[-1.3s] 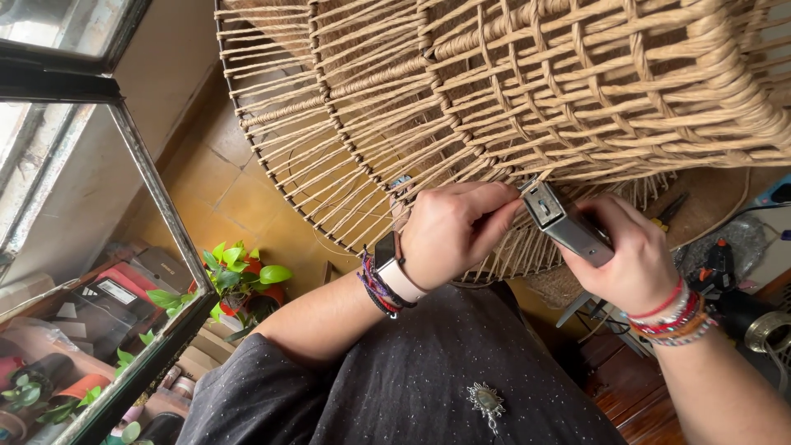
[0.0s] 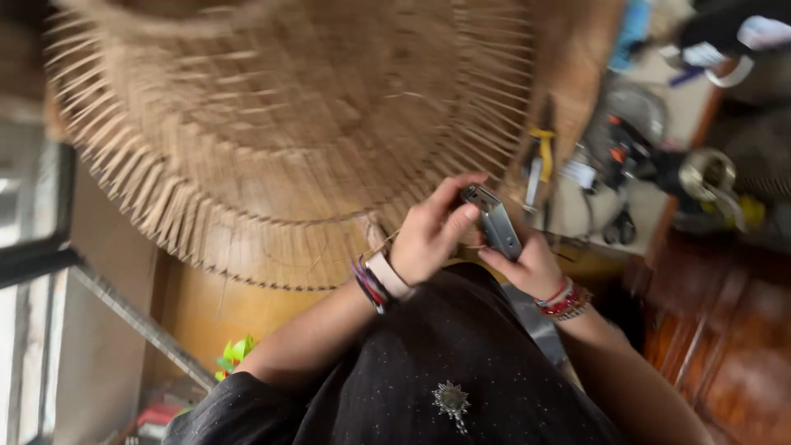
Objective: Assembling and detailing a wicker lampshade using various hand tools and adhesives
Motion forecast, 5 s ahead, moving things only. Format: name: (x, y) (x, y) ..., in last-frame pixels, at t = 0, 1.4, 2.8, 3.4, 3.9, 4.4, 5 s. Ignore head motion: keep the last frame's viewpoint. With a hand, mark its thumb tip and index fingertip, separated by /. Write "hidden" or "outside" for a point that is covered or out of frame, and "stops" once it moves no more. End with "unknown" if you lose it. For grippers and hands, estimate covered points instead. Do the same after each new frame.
dark grey plier stapler: (493, 222) (545, 145) (545, 145) (545, 145) (545, 145) (545, 145) (546, 136)
yellow and black pliers: (543, 146) (470, 175) (360, 211) (381, 203) (447, 214) (515, 193) (504, 215)
left hand: (476, 208)/(483, 176) (492, 204)/(472, 165) (281, 182)/(268, 167) (280, 182)/(286, 171) (289, 193)/(272, 169) (333, 159)/(284, 148) (279, 147)/(308, 161)
right hand: (481, 249)/(488, 236) (482, 184)/(489, 147) (416, 243)/(395, 190) (429, 229)/(417, 217) (482, 247)/(462, 234) (485, 217)/(517, 202) (522, 158)/(549, 163)

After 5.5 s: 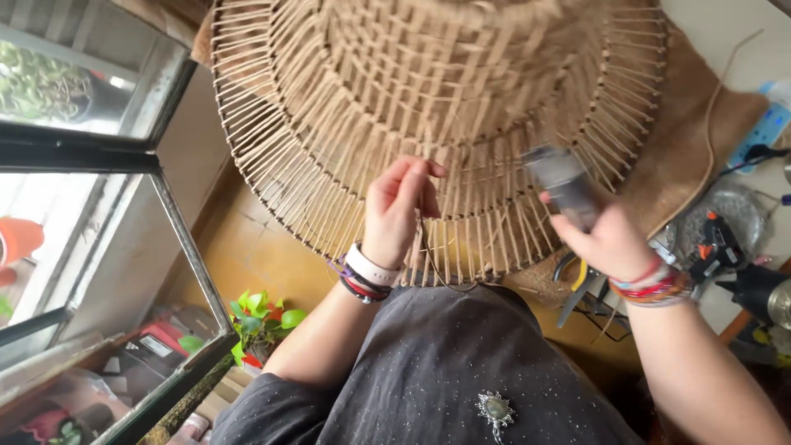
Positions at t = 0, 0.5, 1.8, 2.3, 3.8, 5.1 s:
dark grey plier stapler: (566, 188) (480, 183) (495, 190) (607, 211) (651, 208) (651, 208)
yellow and black pliers: (575, 263) (575, 263) (575, 263) (575, 263) (560, 193) (457, 148)
left hand: (421, 164)/(441, 175) (408, 157)/(416, 170) (409, 157)/(421, 168) (425, 166)/(429, 159) (436, 195)/(445, 165) (423, 161)/(427, 157)
right hand: (557, 220)/(548, 194) (475, 201)/(480, 174) (488, 213)/(495, 174) (581, 239)/(583, 223) (522, 211)/(519, 197) (512, 166)/(507, 152)

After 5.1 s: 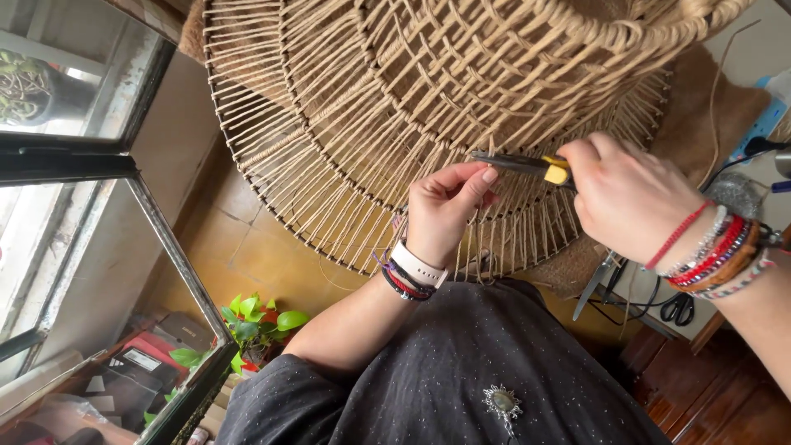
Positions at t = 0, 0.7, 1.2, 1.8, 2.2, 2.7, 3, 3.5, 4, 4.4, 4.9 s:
yellow and black pliers: (555, 171) (642, 254) (623, 266) (666, 291) stops
black and orange hot glue gun: (721, 234) (721, 234) (721, 234) (721, 234) (728, 225) outside outside outside outside outside outside
small tan paper strip: hidden hidden hidden hidden (726, 241) outside outside outside outside outside outside
left hand: (491, 177)/(493, 171) (606, 227)/(571, 243) (620, 240)/(612, 230) (651, 239)/(651, 224) (726, 245)/(716, 241) outside outside outside outside outside outside
right hand: (582, 179)/(573, 163) (609, 266)/(636, 253) (568, 262)/(592, 261) (692, 249)/(712, 256) (693, 239)/(719, 236) outside outside outside outside outside outside

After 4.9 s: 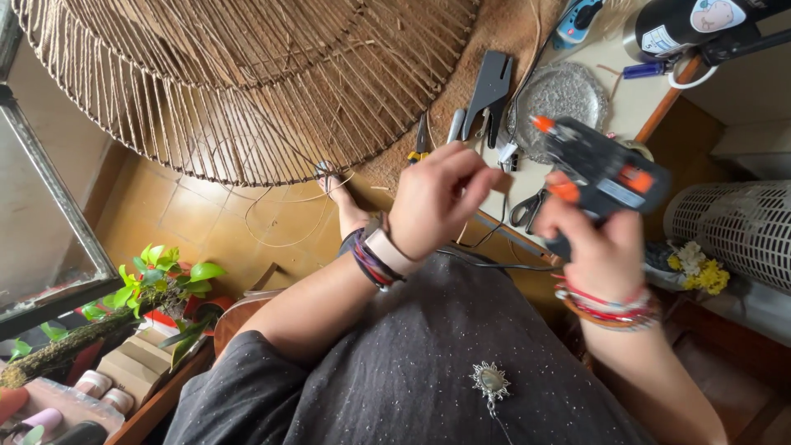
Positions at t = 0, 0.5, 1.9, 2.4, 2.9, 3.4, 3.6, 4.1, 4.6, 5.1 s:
black and orange hot glue gun: (599, 171) (593, 221) (593, 203) (594, 192) (579, 134) (561, 131) (554, 138) stops
small tan paper strip: (502, 182) (498, 186) (512, 177) (514, 173) (508, 133) (374, 71) (270, 16) outside outside outside
left hand: (501, 172)/(488, 189) (492, 174)/(494, 191) (508, 167)/(497, 184) (511, 166)/(499, 181) (505, 119)/(505, 144) (363, 73)/(374, 76) (258, 19)/(275, 16) outside outside outside
right hand: (545, 199)/(543, 205) (584, 248)/(581, 207) (582, 219)/(581, 241) (582, 209)/(577, 231) (564, 139)/(557, 146) (519, 139)/(537, 153) (441, 121)/(452, 100) outside/(155, 21) outside/(132, 28) outside/(147, 35)

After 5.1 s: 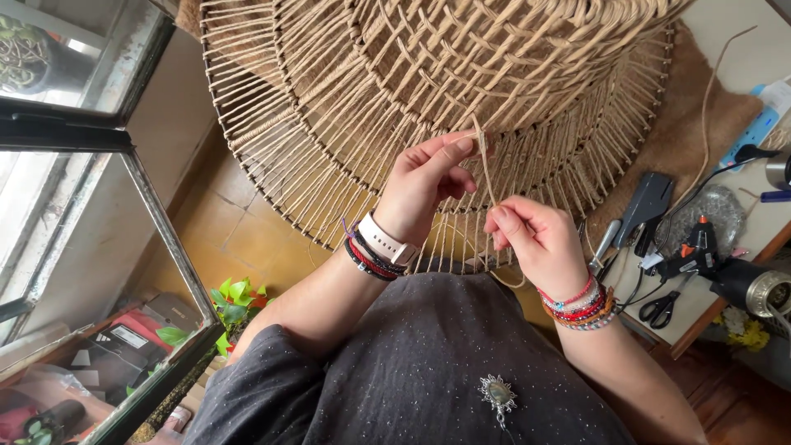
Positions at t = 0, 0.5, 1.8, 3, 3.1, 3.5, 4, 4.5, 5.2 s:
black-handled scissors: (662, 305) (662, 305) (662, 305) (662, 305) (662, 305) (659, 283) (682, 309) (613, 225) (526, 192)
left hand: (468, 143)/(479, 137) (469, 138)/(483, 125) (479, 137)/(486, 130) (643, 277)/(649, 269) (659, 283)/(665, 278) (686, 298)/(695, 290) (682, 298)/(688, 283) (594, 231)/(599, 219) (480, 160)/(482, 146)
right hand: (498, 205)/(491, 234) (495, 205)/(489, 231) (497, 195)/(491, 221) (621, 289)/(632, 274) (647, 301)/(668, 280) (643, 296)/(670, 293) (667, 325)/(680, 328) (584, 255)/(612, 228) (477, 209)/(509, 183)

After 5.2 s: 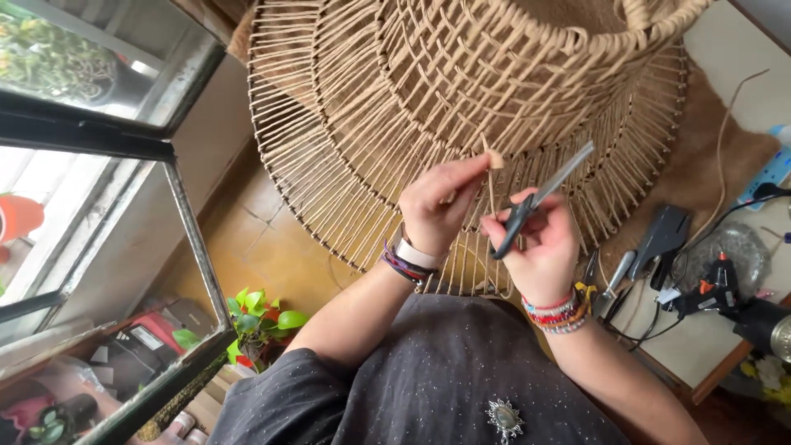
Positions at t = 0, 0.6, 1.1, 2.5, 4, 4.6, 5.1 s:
black-handled scissors: (531, 206) (552, 195) (579, 171) (546, 144) (564, 209) (636, 266) (627, 267)
small tan paper strip: (496, 159) (471, 135) (458, 120) (458, 120) hidden hidden hidden
loose tan wicker strand: (492, 198) (410, 185) (382, 183) (371, 195) (417, 228) hidden hidden
left hand: (488, 173)/(489, 160) (464, 135)/(467, 124) (439, 124)/(441, 122) (426, 121)/(426, 121) (435, 135)/(428, 124) (639, 307)/(627, 305) (619, 265)/(622, 246)
right hand: (484, 221)/(515, 197) (507, 227)/(532, 187) (601, 220)/(580, 170) (566, 190)/(552, 139) (567, 252)/(571, 201) (621, 294)/(647, 274) (689, 310)/(716, 310)

